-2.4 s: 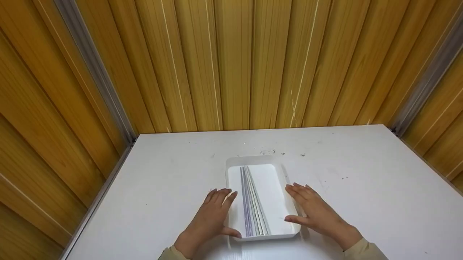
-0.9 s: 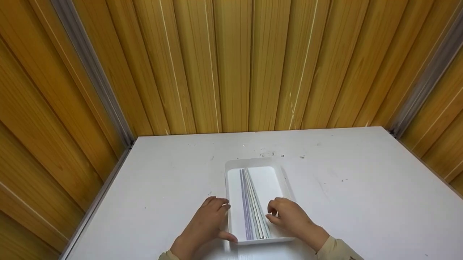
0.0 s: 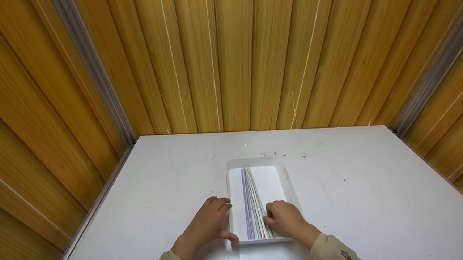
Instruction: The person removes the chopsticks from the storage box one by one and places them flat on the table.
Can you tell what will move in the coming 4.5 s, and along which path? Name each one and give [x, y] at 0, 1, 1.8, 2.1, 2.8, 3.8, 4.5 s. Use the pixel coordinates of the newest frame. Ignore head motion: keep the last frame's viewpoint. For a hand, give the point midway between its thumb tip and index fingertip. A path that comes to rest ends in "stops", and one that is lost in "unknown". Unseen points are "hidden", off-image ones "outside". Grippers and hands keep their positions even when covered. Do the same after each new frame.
pale green chopstick: [260, 203] [262, 203] [267, 201] [272, 200] [282, 198] [292, 197] [297, 197]
right hand: [271, 222] [272, 224] [278, 220] [283, 217] [291, 214] [303, 213] [309, 214]

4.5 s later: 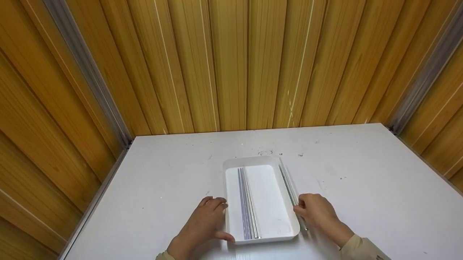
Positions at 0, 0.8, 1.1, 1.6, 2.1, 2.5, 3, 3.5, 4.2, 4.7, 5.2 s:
right hand: [305, 213] [305, 217] [305, 218] [304, 220] [304, 221] [304, 221] [304, 218] [304, 211] [300, 204] [293, 203] [284, 205]

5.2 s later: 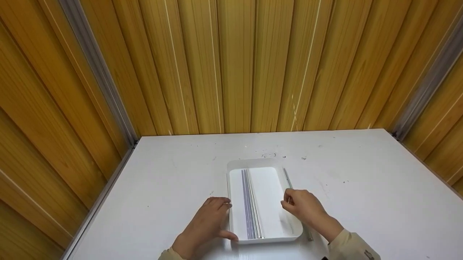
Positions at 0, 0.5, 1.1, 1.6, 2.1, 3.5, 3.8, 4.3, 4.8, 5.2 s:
right hand: [288, 206] [280, 210] [271, 216] [266, 221] [265, 223] [266, 223] [266, 222] [268, 221] [270, 221] [273, 219]

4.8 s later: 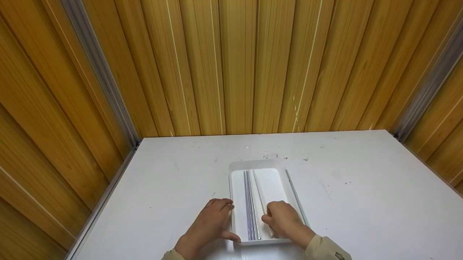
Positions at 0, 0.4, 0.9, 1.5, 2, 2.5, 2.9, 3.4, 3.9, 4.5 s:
white chopstick: [263, 204] [266, 203] [271, 202] [278, 201] [282, 200] [288, 200] [294, 200] [300, 200] [302, 203] [305, 204]
right hand: [273, 222] [275, 220] [281, 219] [287, 217] [292, 216] [298, 215] [304, 215] [310, 216] [312, 218] [316, 222]

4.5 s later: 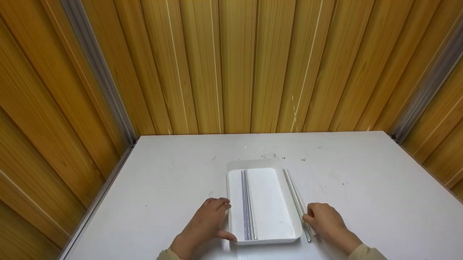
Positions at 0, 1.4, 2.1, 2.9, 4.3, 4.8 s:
right hand: [313, 222] [313, 225] [314, 225] [313, 220] [305, 211] [300, 208]

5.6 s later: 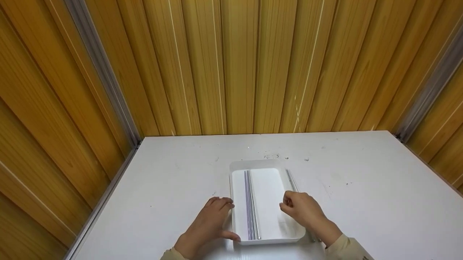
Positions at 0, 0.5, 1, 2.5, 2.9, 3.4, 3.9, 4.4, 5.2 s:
white chopstick: [255, 204] [255, 204] [255, 204] [255, 204] [256, 204] [256, 204] [258, 204] [261, 203] [271, 200]
right hand: [287, 209] [278, 214] [269, 219] [264, 224] [265, 224] [264, 224] [266, 224] [270, 222] [282, 217]

